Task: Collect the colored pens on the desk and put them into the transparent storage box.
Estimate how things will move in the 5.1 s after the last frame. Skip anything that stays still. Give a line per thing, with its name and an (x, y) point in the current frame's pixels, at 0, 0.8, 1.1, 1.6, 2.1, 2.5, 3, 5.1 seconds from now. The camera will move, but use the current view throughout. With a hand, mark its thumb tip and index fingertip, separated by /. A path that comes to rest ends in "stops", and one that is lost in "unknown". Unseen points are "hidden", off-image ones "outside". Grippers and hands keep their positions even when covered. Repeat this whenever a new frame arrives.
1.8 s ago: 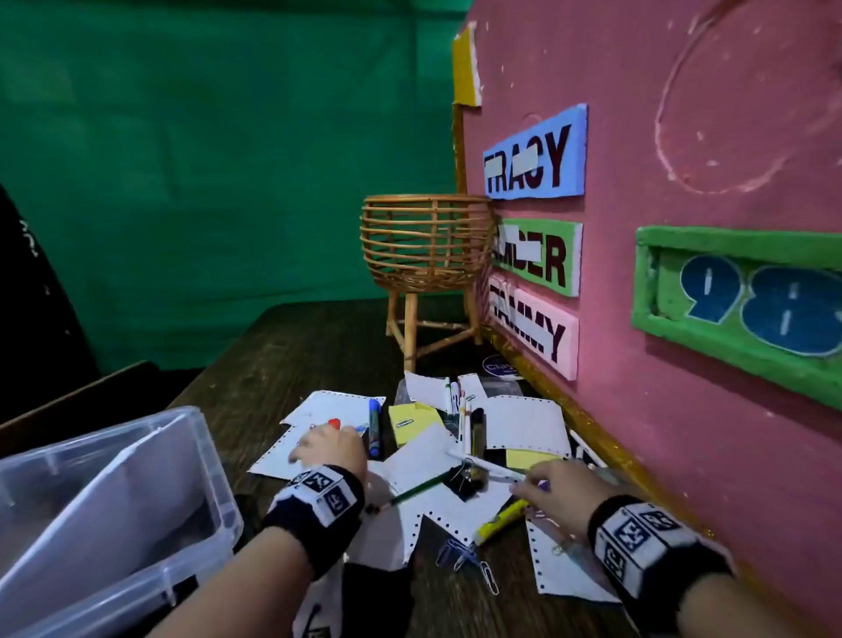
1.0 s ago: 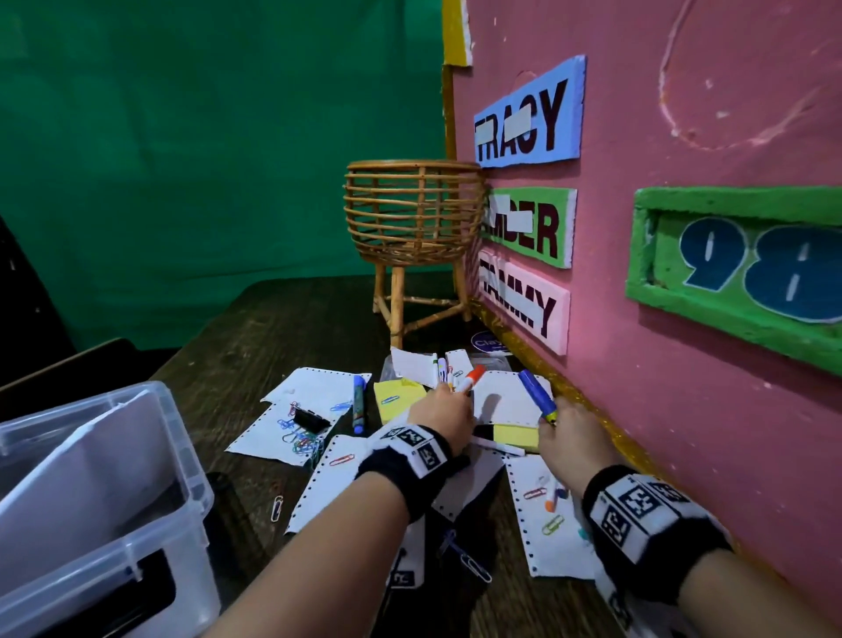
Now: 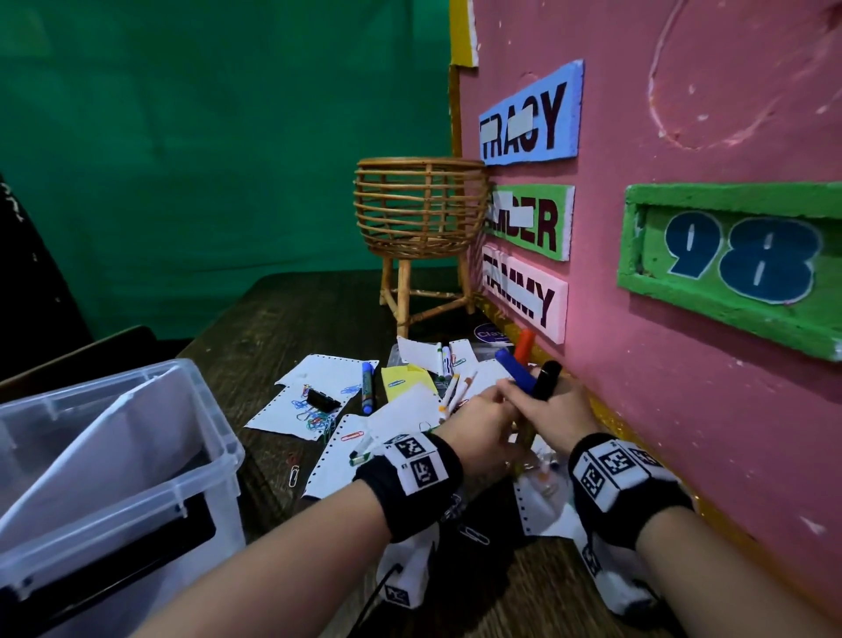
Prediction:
white marker with red cap: (522, 353) (484, 366) (501, 357) (561, 401) (551, 405) (557, 402) hidden hidden
yellow marker with blue cap: (520, 376) (500, 383) (522, 366) (575, 423) (564, 425) (572, 423) (533, 357) hidden
black marker: (543, 385) (504, 404) (521, 385) (586, 386) (576, 392) (574, 390) (512, 344) hidden
gray-blue marker with blue cap: (367, 388) (372, 374) (395, 344) (542, 409) (535, 410) (546, 392) hidden hidden
white marker with lilac cap: (446, 359) (446, 359) (446, 359) (449, 353) (453, 347) (456, 342) (504, 371) hidden
left hand: (525, 448)/(523, 423) (373, 405)/(367, 410) (390, 367)/(384, 358) (490, 369)/(474, 376) (455, 376)/(445, 376) (455, 357)/(445, 355) (504, 396)/(507, 376) unknown
right hand: (499, 380)/(512, 396) (501, 410)/(508, 394) (488, 394)/(504, 394) (531, 386)/(535, 391) (522, 393)/(526, 402) (526, 390)/(527, 394) (475, 365)/(478, 370) unknown

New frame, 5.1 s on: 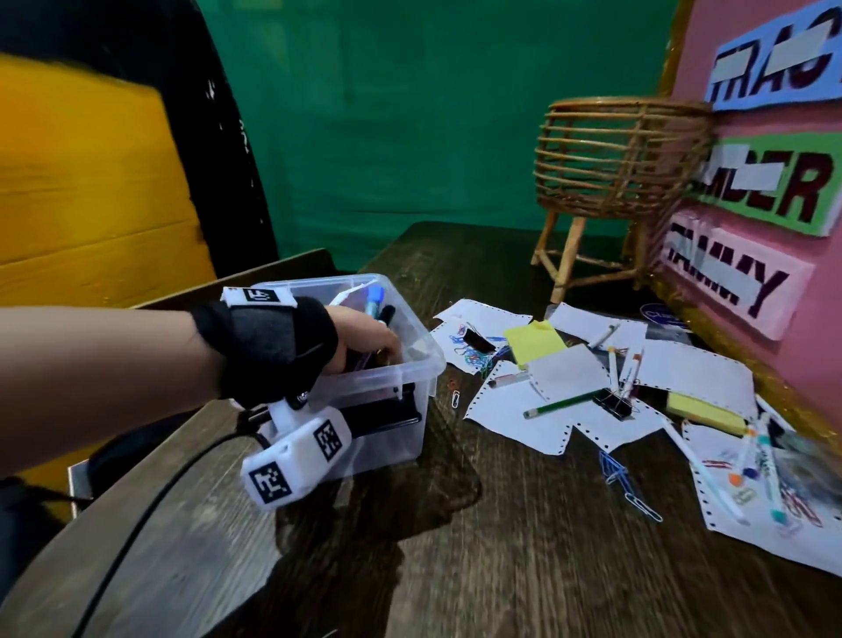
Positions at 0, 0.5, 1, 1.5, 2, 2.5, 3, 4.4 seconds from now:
thin green pen: (566, 404) (566, 404) (566, 404) (581, 398) (587, 385) (627, 364) (728, 430) (597, 351)
thin white pen: (704, 471) (704, 471) (704, 471) (704, 471) (704, 471) (704, 471) (716, 491) hidden
white pen with teal cap: (770, 474) (770, 474) (760, 464) (750, 455) (740, 446) (732, 429) (744, 449) (705, 423)
white pen with orange cap: (743, 455) (743, 455) (743, 455) (743, 455) (743, 455) (743, 455) (743, 455) (737, 482)
white pen with dark blue band: (753, 454) (753, 454) hidden hidden hidden hidden hidden (726, 431)

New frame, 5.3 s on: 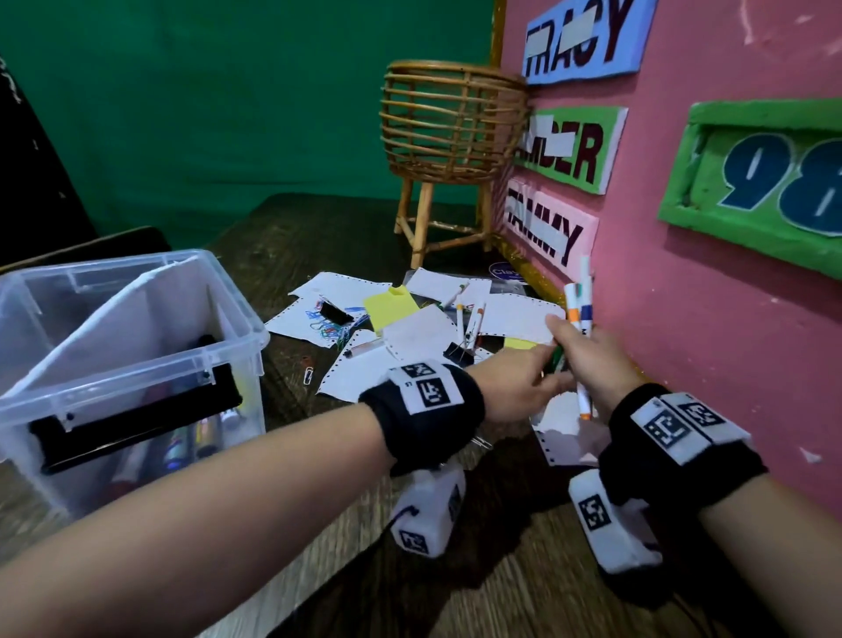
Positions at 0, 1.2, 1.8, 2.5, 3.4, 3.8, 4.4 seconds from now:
thin green pen: (556, 358) (575, 303) (549, 307) (587, 288) (578, 310) (568, 315) (596, 300)
white pen with teal cap: (580, 309) (585, 303) (568, 315) (595, 292) (584, 302) (571, 301) hidden
white pen with orange cap: (578, 351) (590, 328) (571, 337) (585, 317) hidden hidden (581, 326)
white pen with dark blue band: (587, 312) (600, 322) (578, 331) (595, 311) (590, 320) (582, 322) (610, 310)
white pen with yellow tip: (460, 324) (460, 324) (486, 301) (509, 280) hidden hidden hidden
white pen with brown tip: (476, 328) (476, 328) (494, 307) (515, 283) hidden hidden hidden
white pen with olive band: (455, 295) (455, 295) (455, 295) hidden (465, 287) (468, 297) (551, 340)
left hand: (572, 373)/(553, 370) (476, 361)/(479, 366) (481, 332)/(484, 319) (480, 308)/(484, 298) (452, 307)/(461, 297) (447, 293)/(441, 301) (532, 358)/(541, 350)
right hand: (544, 315)/(552, 342) (562, 317)/(581, 341) (569, 343)/(580, 351) (560, 311)/(579, 328) (570, 315)/(572, 320) (557, 322)/(563, 321) (537, 306)/(551, 327)

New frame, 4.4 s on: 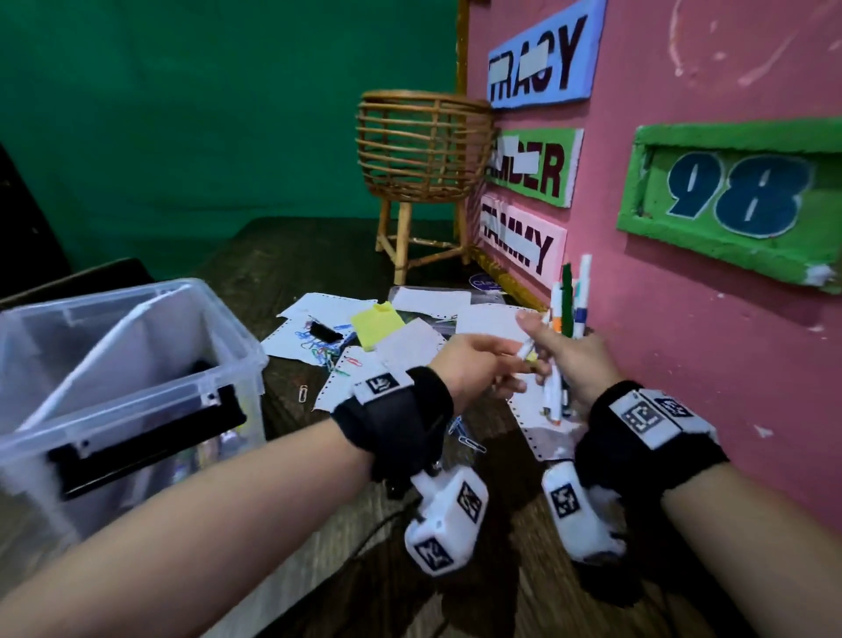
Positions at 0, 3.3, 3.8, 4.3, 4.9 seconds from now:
black binder clip: (444, 369) (444, 369) (464, 375) (485, 382) (456, 420)
white perforated paper sheet: (453, 375) (453, 375) (453, 375) (459, 356) (454, 382)
left hand: (514, 362)/(522, 354) (435, 321)/(429, 325) (456, 369)/(452, 367) (476, 391)/(485, 397) (442, 376)/(423, 379)
right hand: (515, 314)/(529, 332) (500, 467)/(510, 488) (546, 350)/(562, 356) (550, 352)/(567, 371) (551, 356)/(560, 365)

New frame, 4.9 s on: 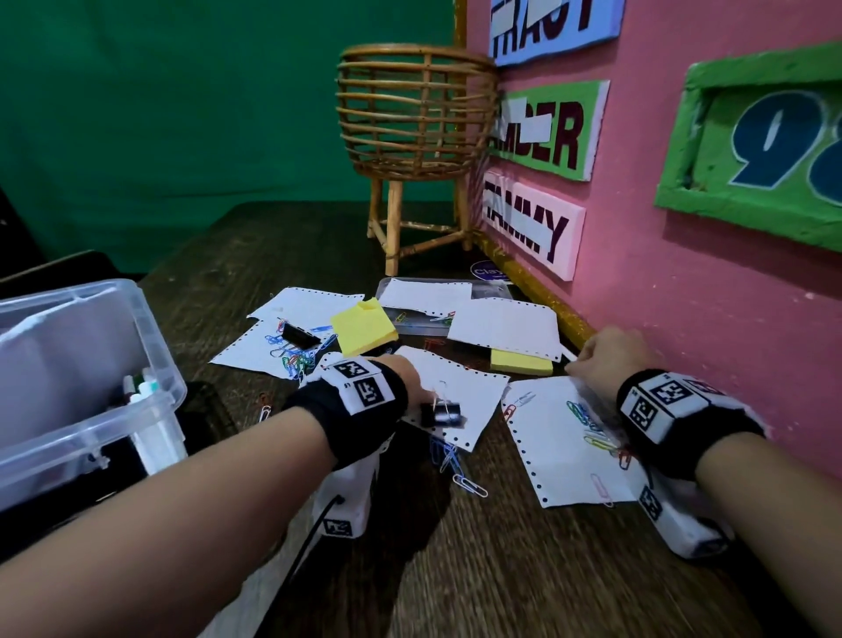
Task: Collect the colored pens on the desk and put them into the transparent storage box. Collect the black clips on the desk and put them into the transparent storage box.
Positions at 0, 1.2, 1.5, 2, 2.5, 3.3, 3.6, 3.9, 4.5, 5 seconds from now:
black binder clip: (442, 413) (442, 413) (442, 413) (442, 413) (442, 413) (483, 382) (474, 384) (467, 412) (461, 392) hidden
white perforated paper sheet: (450, 395) (462, 471) stops

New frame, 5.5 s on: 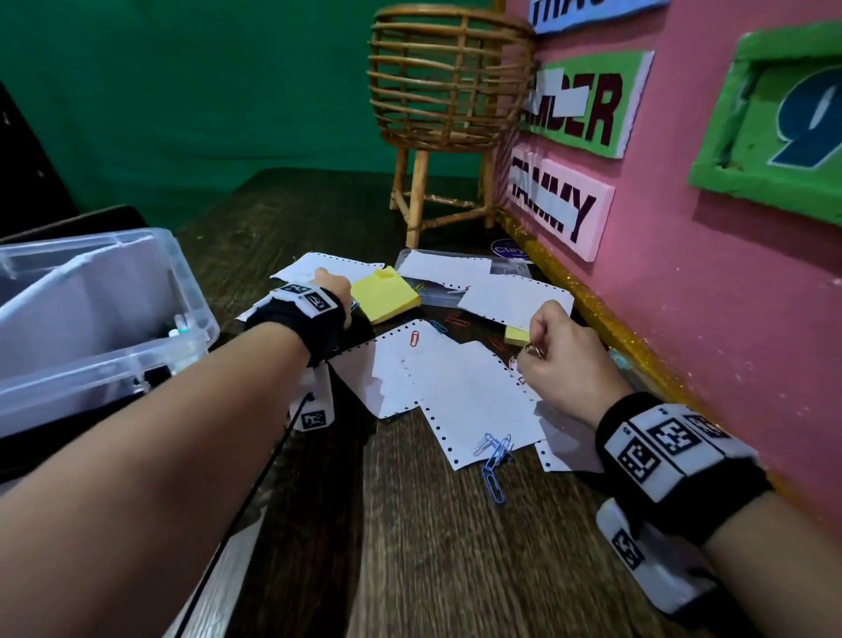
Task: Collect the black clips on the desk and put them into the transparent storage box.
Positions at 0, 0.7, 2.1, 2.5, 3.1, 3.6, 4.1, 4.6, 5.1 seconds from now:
black binder clip: hidden (479, 345) (486, 331) (479, 334) (495, 344) (488, 337) (488, 333) (499, 309) (489, 407)
black binder clip: hidden (443, 347) (448, 348) (452, 350) (463, 348) (453, 340) (453, 341) (447, 374) (442, 403)
left hand: (344, 319)/(336, 315) (476, 362)/(441, 335) (462, 305)/(430, 317) (495, 366)/(457, 336) (491, 366)/(469, 335) (479, 361)/(464, 326) (482, 365)/(476, 338) (486, 403)/(475, 366) (450, 345)/(439, 348)
right hand: (529, 349)/(532, 341) (445, 398)/(447, 345) (456, 389)/(465, 325) (461, 392)/(451, 306) (446, 400)/(454, 327) (451, 383)/(465, 328) (467, 345)/(466, 336) (501, 315)/(513, 343) (489, 387)/(477, 350)

